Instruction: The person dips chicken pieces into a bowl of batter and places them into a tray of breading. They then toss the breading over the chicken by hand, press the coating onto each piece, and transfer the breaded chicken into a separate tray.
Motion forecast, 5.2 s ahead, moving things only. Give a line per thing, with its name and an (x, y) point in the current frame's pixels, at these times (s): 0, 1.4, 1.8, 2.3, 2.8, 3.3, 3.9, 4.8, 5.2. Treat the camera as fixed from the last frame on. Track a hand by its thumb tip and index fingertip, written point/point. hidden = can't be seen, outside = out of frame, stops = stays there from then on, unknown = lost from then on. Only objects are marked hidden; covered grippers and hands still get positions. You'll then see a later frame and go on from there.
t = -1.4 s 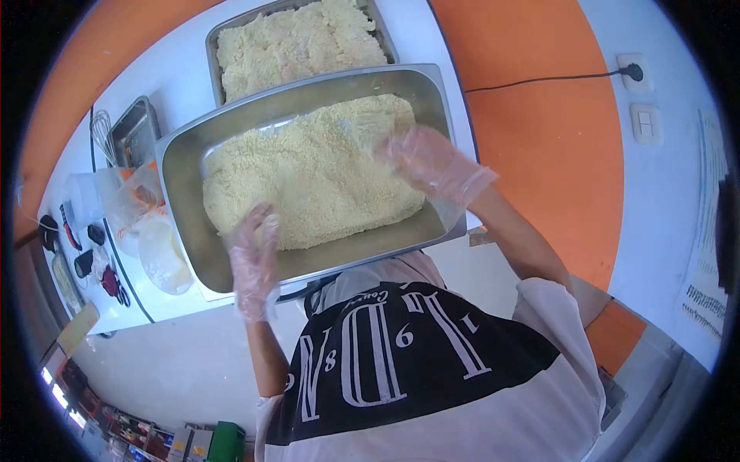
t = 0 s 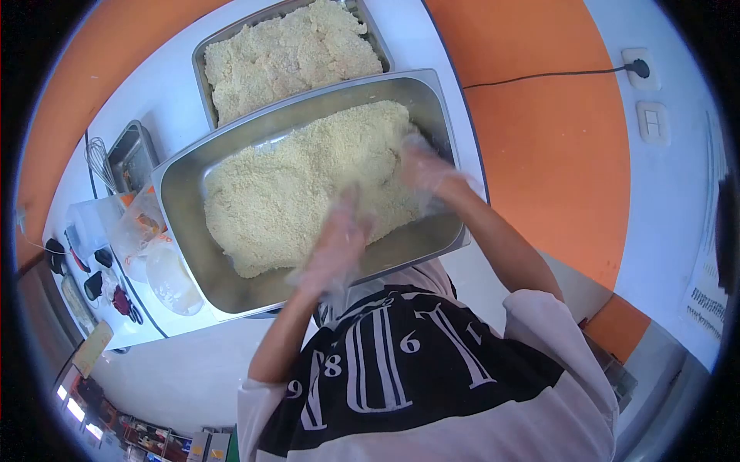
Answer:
breaded chicken piece: (375, 158) hidden hidden hidden hidden hidden hidden (375, 179) (310, 125)
left hand: (366, 217)/(357, 184) (387, 219)/(389, 209) (326, 263)/(309, 224) (263, 268)/(251, 251) (262, 270)/(249, 251) (257, 269)/(247, 251) (255, 265)/(239, 254) (251, 267)/(238, 258) (248, 267)/(237, 258)
right hand: (402, 158)/(407, 143) (393, 225)/(393, 208) (355, 158)/(352, 119) (343, 170)/(344, 137) (346, 143)/(369, 114) (343, 177)/(353, 132) (350, 188)/(359, 143) (383, 179)/(388, 163) (314, 126)/(301, 112)

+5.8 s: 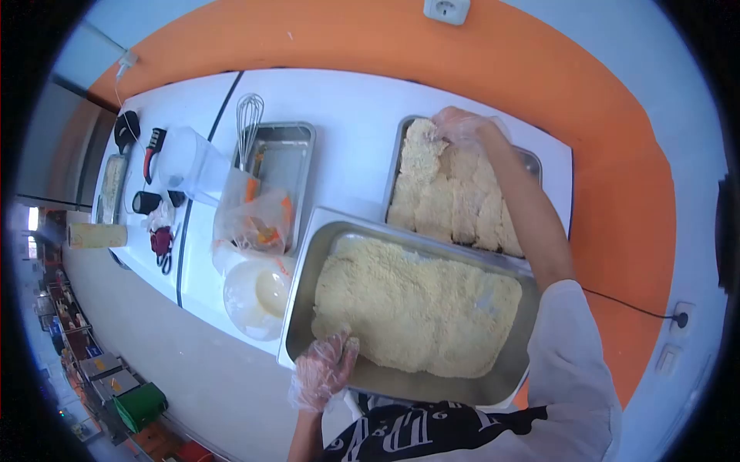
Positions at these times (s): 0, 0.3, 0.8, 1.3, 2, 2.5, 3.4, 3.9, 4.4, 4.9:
left hand: (354, 345)/(343, 331) (351, 346)/(343, 332) (388, 342)/(390, 308) (347, 359)/(349, 335) (347, 355)/(345, 342) (351, 354)/(348, 340) (431, 375)/(436, 361) (403, 369)/(401, 346) (400, 373)/(401, 354) (402, 372)/(399, 355)
right hand: (428, 138)/(435, 135) (423, 130)/(431, 129) (449, 257)/(437, 250) (417, 334)/(442, 293) (416, 322)/(447, 289) (420, 311)/(448, 284) (453, 353)/(463, 326) (429, 285)/(445, 264) (420, 326)/(440, 297) (444, 304)/(460, 287)

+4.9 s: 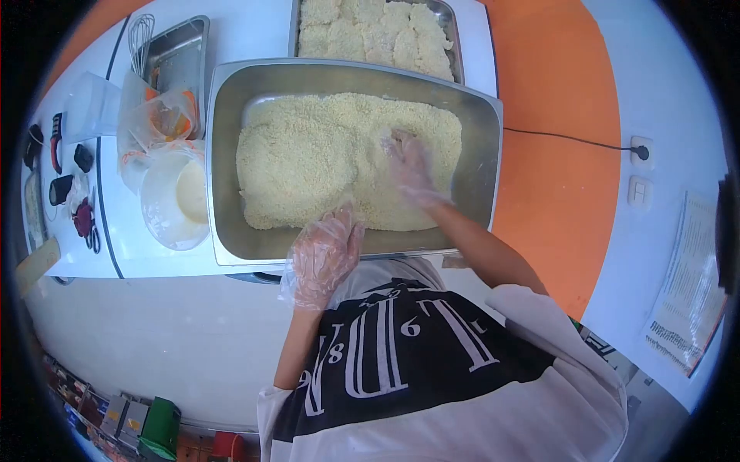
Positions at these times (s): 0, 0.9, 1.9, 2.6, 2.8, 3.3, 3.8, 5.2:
breaded chicken piece: hidden (416, 144) hidden hidden hidden hidden hidden (448, 139)
left hand: (358, 222)/(348, 202) (396, 204)/(384, 177) (379, 224)/(380, 213) (378, 220)/(366, 196) (354, 223)/(336, 199) (346, 225)/(330, 196) (346, 233)/(331, 210) (346, 220)/(325, 201)
right hand: (381, 145)/(394, 127) (438, 192)/(439, 165) (417, 208)/(425, 186) (389, 120)/(406, 94) (371, 139)/(390, 106) (370, 164)/(390, 124) (372, 138)/(392, 112) (462, 149)/(454, 127)

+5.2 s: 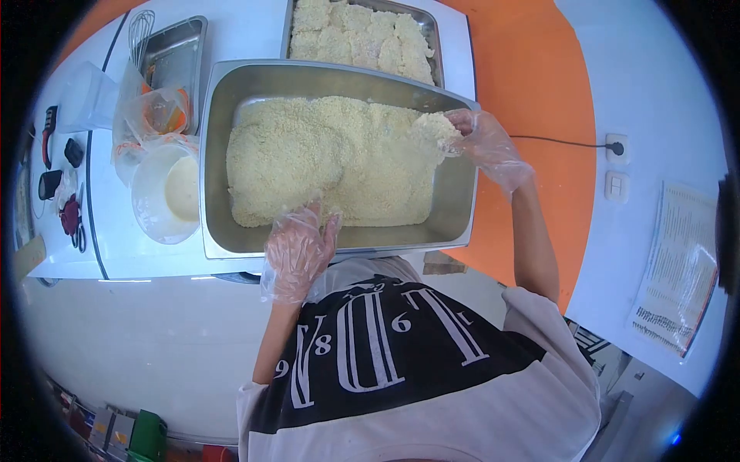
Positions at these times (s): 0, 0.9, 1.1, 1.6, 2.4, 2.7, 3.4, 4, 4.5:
breaded chicken piece: (429, 136) (350, 1) (342, 14) (344, 9) (346, 16) stops
left hand: (333, 214)/(314, 196) (328, 218)/(313, 206) (327, 209)/(314, 201) (330, 214)/(315, 196) (268, 158)/(265, 130) (263, 208)/(258, 180) (264, 205)/(255, 188) (341, 237)/(345, 225) (301, 218)/(297, 207)
right hand: (443, 145)/(435, 126) outside (349, 4)/(347, 2) outside (288, 157)/(308, 116) (316, 153)/(324, 121) (321, 181)/(328, 142) (370, 219)/(388, 181) (309, 136)/(308, 114)

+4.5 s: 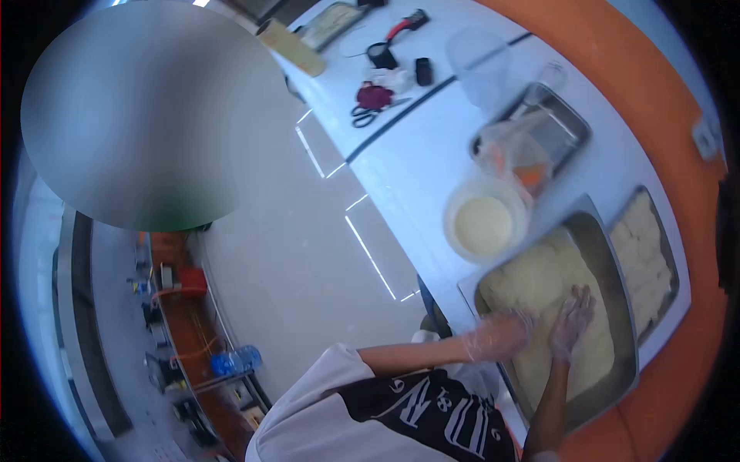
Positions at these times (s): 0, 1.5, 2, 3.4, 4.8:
breaded chicken piece: hidden (551, 341) (577, 356) hidden hidden
left hand: (514, 337)/(520, 329) (531, 349)/(534, 326) (556, 346)/(567, 326) (528, 358)/(536, 336) (518, 355)/(521, 343)
right hand: (567, 298)/(580, 284) (554, 336)/(573, 324) (565, 378)/(584, 355) (575, 334)/(595, 321) (577, 310)/(596, 304)

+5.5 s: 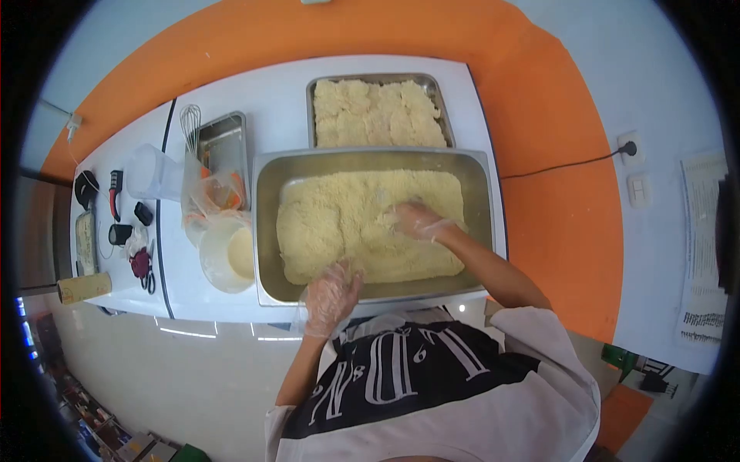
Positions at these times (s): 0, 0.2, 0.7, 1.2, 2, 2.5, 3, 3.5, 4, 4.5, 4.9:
breaded chicken piece: (384, 226) (392, 226) (413, 158) (379, 96) stops
small breaded chicken scrap: hidden hidden (389, 224) (389, 224) (389, 224) (386, 224) (399, 224) (406, 150) (425, 80) (407, 90) (407, 90)
left hand: (361, 273)/(347, 260) (358, 270)/(346, 261) (354, 268)/(340, 261) (351, 264)/(341, 255) (348, 267)/(340, 260) (352, 261)/(343, 255) (351, 263)/(343, 254) (352, 262)/(344, 255) (348, 261)/(338, 258) (302, 263)/(297, 252) (291, 260)/(286, 252)
right hand: (394, 228)/(388, 216) (403, 221)/(392, 207) (420, 156)/(403, 136) (381, 85)/(372, 78) (376, 77)/(383, 77) (388, 226)/(390, 217) (405, 229)/(396, 221) (412, 149)/(402, 145) (427, 73)/(428, 68) (321, 230)/(318, 195) (332, 248)/(326, 216)

